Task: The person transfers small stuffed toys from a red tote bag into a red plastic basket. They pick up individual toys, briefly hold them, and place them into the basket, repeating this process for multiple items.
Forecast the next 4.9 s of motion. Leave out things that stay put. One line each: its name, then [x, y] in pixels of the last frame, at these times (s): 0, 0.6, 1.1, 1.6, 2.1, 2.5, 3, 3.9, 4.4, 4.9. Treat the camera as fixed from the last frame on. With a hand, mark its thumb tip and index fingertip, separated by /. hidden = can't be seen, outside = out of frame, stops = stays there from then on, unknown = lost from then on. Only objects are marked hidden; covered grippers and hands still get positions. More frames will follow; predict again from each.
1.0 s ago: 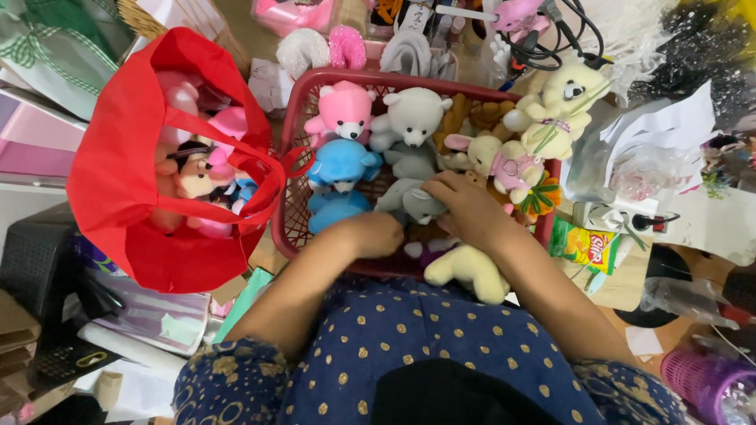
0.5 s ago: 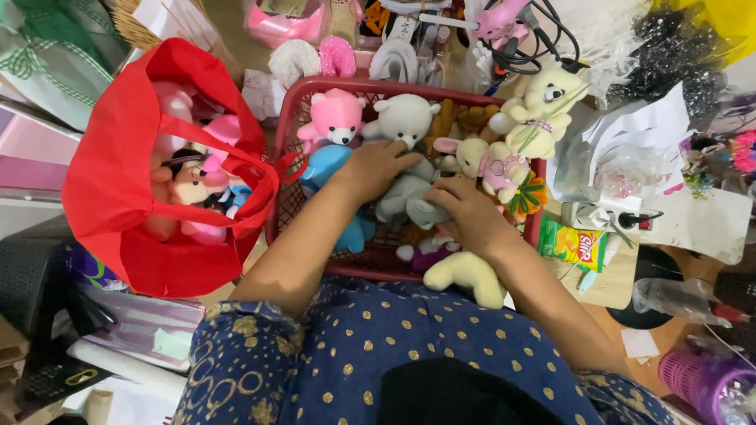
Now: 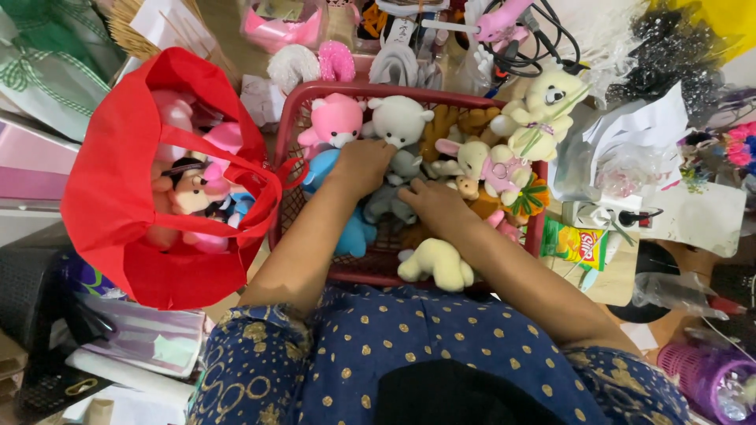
small gray teddy bear: [391, 203] [400, 196] [410, 201] [402, 196] [400, 193] hidden hidden [385, 186] stops
small pale yellow teddy bear: [436, 263] [436, 263] [455, 226] [400, 239] [407, 230] [413, 231] [406, 234] [416, 237] [420, 238] [399, 221]
purple plush toy: [458, 258] [458, 258] [458, 258] [458, 258] [458, 258] [457, 262] [509, 254] [500, 238] [486, 271] [415, 254]
left hand: [383, 165]/[387, 158] [376, 179]/[392, 156] [384, 219]/[406, 188] [388, 203]/[399, 183] [381, 203]/[404, 177] [394, 234]/[411, 214] [394, 231]/[406, 209] [426, 197]/[422, 196] [401, 245]/[422, 217] [381, 223]/[391, 216]
right hand: [422, 202]/[401, 196] [421, 215]/[405, 183] [458, 255]/[442, 199] [414, 236]/[400, 231] [434, 244]/[402, 212] [463, 254]/[445, 247] [502, 256]/[494, 214] [464, 257]/[485, 208] [489, 275]/[479, 218] [425, 280]/[420, 232]

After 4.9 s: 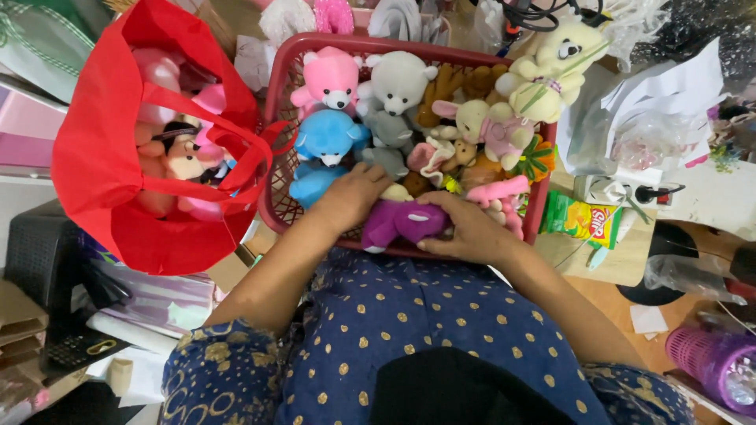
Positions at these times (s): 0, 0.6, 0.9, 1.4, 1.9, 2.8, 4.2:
small pale yellow teddy bear: [396, 192] [391, 186] [377, 179] [386, 169] [387, 174] [437, 180] [437, 180]
purple plush toy: [403, 223] [368, 224] [361, 219] [353, 215] [361, 221] [404, 224] [404, 224]
cream teddy bear with black cap: [563, 54] [563, 54] [563, 54] [563, 54] [563, 54] [569, 77] [579, 96]
cream plush toy with green stalk: [540, 97] [540, 97] [540, 97] [540, 97] [540, 97] [528, 98] [418, 87]
cream plush bunny in pink shirt: [493, 130] [493, 130] [493, 130] [493, 130] [493, 130] [502, 147] [434, 132]
left hand: [379, 195]/[390, 188] [375, 185]/[394, 175] [372, 180]/[388, 171] [372, 182]/[390, 171] [369, 186]/[387, 173] [513, 135]/[527, 102] [420, 152]/[407, 101]
right hand: [421, 253]/[417, 204] [371, 246]/[361, 211] [370, 235]/[364, 204] [363, 230]/[363, 206] [378, 232]/[367, 204] [582, 77]/[612, 71] [589, 127]/[648, 102]

